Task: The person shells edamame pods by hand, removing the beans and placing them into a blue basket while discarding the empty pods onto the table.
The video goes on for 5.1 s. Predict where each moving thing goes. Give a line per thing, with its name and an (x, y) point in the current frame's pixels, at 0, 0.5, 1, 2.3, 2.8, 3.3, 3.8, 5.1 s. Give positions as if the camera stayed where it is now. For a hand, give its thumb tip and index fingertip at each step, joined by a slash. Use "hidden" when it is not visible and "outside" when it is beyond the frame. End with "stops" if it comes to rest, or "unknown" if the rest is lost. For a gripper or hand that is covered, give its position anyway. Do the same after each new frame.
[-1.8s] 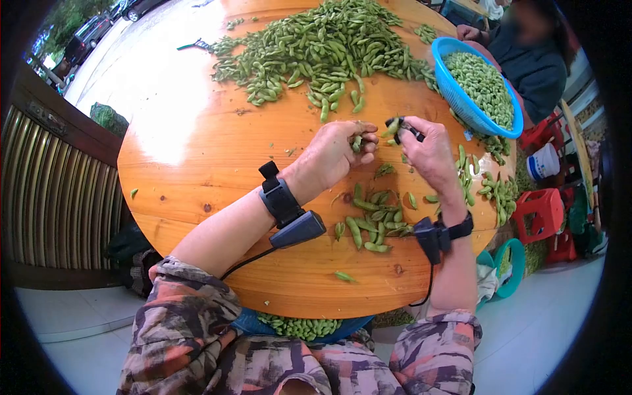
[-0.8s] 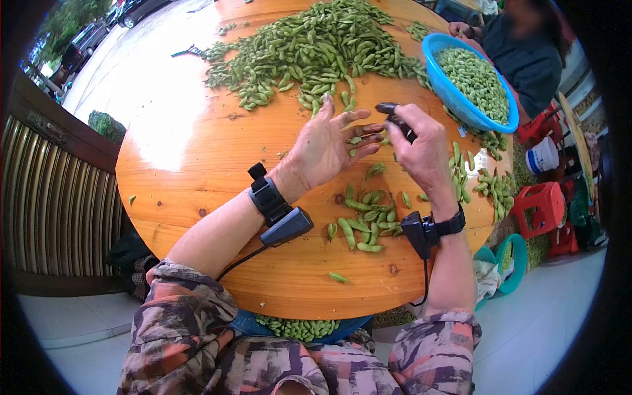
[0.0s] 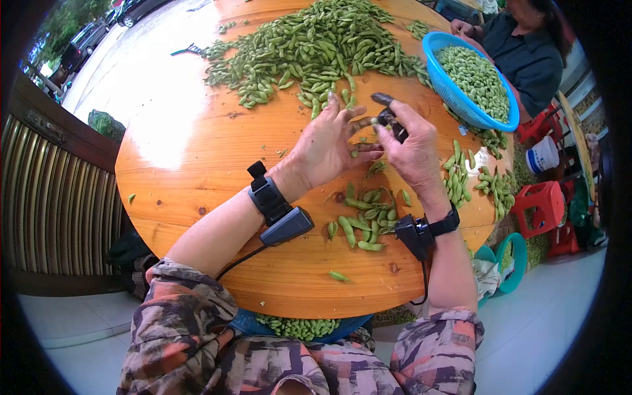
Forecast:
left hand: (332, 92)/(372, 111) (343, 105)/(367, 127) (349, 106)/(340, 104) (354, 133)/(352, 140) (356, 129)/(361, 139) (356, 142)/(344, 150) (352, 137)/(353, 147) (348, 119)/(352, 128)
right hand: (380, 128)/(381, 100) (383, 127)/(383, 97) (395, 121)/(398, 102) (372, 136)/(359, 130) (376, 137)/(361, 131) (369, 147)/(359, 151) (367, 133)/(363, 124) (362, 132)/(362, 122)

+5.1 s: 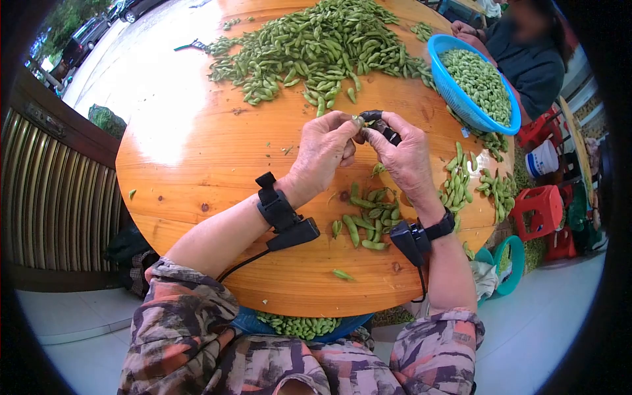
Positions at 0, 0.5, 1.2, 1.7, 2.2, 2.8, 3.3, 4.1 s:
small green edamame pod: (363, 122) (361, 132) (362, 132) (360, 134) (366, 131) (370, 143) (372, 148) hidden
left hand: (355, 118)/(358, 127) (353, 123)/(356, 126) (349, 119)/(357, 131) (358, 132)/(364, 132) (363, 126)/(367, 129) (366, 145)/(366, 142) (367, 142)/(368, 147) (327, 106)/(329, 113)
right hand: (368, 131)/(369, 121) (370, 136)/(363, 132) (375, 134)/(372, 114) (373, 138)/(367, 117) (380, 133)/(377, 113) (381, 136)/(377, 117) (382, 138)/(374, 116) (404, 129)/(398, 128)

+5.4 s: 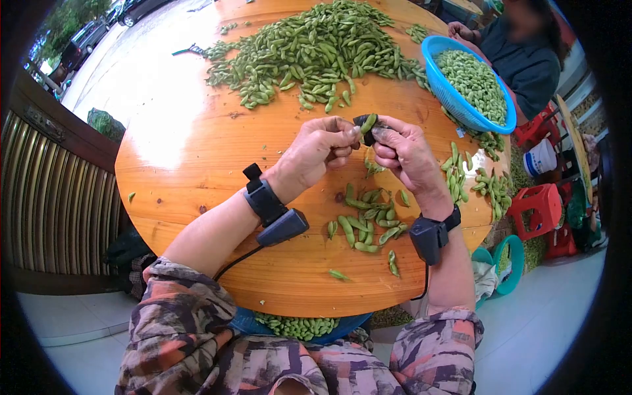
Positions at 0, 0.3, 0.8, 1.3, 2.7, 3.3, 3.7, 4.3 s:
curved green edamame pod: (367, 124) (366, 132) (359, 138) (351, 131) (345, 126) (353, 125) (356, 129) (387, 124)
left hand: (355, 132)/(351, 134) (356, 127)/(359, 133) (356, 133)/(359, 141) (346, 125)/(360, 125) (339, 124)/(355, 126) (349, 130)/(359, 132) (351, 128)/(356, 134) (356, 141)/(368, 145)
right hand: (377, 129)/(364, 123) (377, 136)/(363, 132) (369, 144)/(363, 141) (362, 142)/(362, 135) (359, 140)/(358, 127) (371, 133)/(366, 131) (368, 137)/(359, 138) (398, 122)/(393, 123)

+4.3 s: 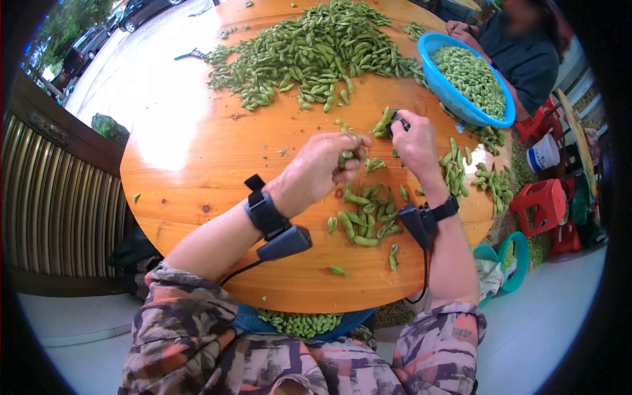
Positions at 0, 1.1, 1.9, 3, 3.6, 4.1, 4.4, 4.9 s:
green edamame pod: hidden hidden (361, 126) (358, 131) (352, 131) (339, 138) (363, 118) hidden
left hand: (353, 138)/(365, 142) (317, 107)/(314, 104) (352, 135)/(355, 136) (357, 137)/(354, 147) (348, 125)/(356, 141) (342, 145)/(349, 149) (355, 131)/(362, 135) (347, 126)/(345, 136)
right hand: (395, 119)/(391, 120) (394, 121)/(395, 110) (371, 129)/(358, 126) (367, 139)/(354, 138) (363, 137)/(362, 134) (350, 144)/(347, 131) (372, 126)/(369, 121) (366, 130)/(352, 129)

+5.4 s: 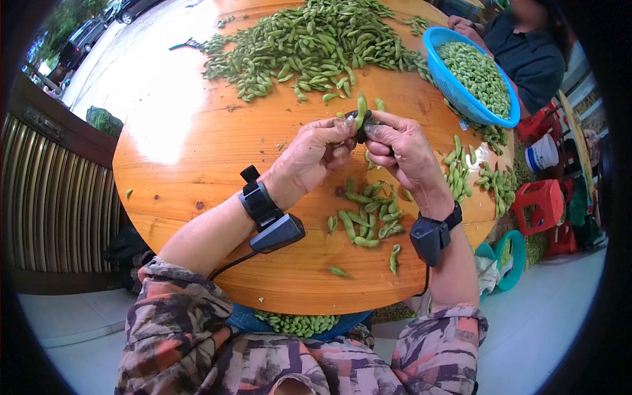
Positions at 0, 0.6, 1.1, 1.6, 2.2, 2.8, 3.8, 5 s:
long green edamame pod: (360, 111) (354, 118) (343, 121) (393, 110) hidden hidden hidden hidden
green edamame pod: hidden hidden hidden hidden hidden (365, 114) (362, 127) hidden
left hand: (349, 122)/(349, 130) (347, 126)/(354, 138) (347, 136)/(349, 144) (330, 105)/(338, 111) (324, 92)/(322, 90) (353, 118)/(350, 125) (358, 128)/(354, 134) (305, 93)/(316, 99)
right hand: (370, 126)/(354, 120) (362, 140)/(359, 136) (361, 135)/(359, 127) (409, 118)/(406, 107) (397, 116)/(394, 103) (374, 119)/(360, 115) (369, 130)/(358, 133) (395, 142)/(386, 142)

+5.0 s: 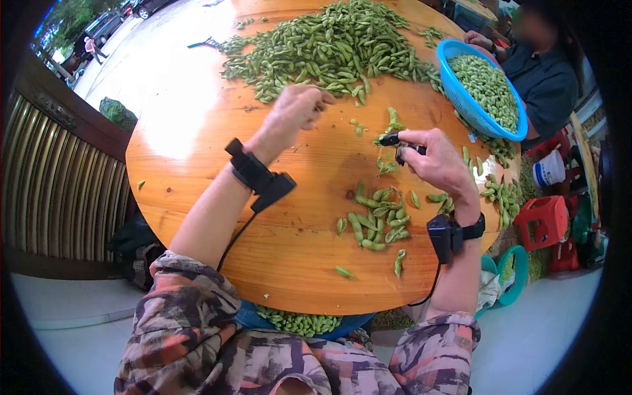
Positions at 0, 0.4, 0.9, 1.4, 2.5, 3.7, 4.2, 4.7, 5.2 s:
green edamame pod: hidden hidden (362, 118) (377, 128) (369, 126) (368, 133) (383, 154) (379, 162) (379, 162)
green edamame pod: hidden hidden hidden hidden hidden hidden hidden (325, 91) (373, 125)
left hand: (322, 98)/(332, 104) (319, 96)/(308, 98) (358, 117)/(362, 124) (369, 127)/(369, 135) (372, 128)/(363, 130) (360, 138)/(369, 142) (312, 89)/(313, 84) (319, 91)/(320, 87) (369, 128)/(366, 134)
right hand: (405, 150)/(397, 149) (399, 143)/(392, 141) (389, 131)/(378, 127) (387, 132)/(375, 125) (383, 134)/(371, 133) (380, 135)/(375, 132) (399, 148)/(388, 148) (394, 136)/(389, 138) (387, 128)/(374, 123)

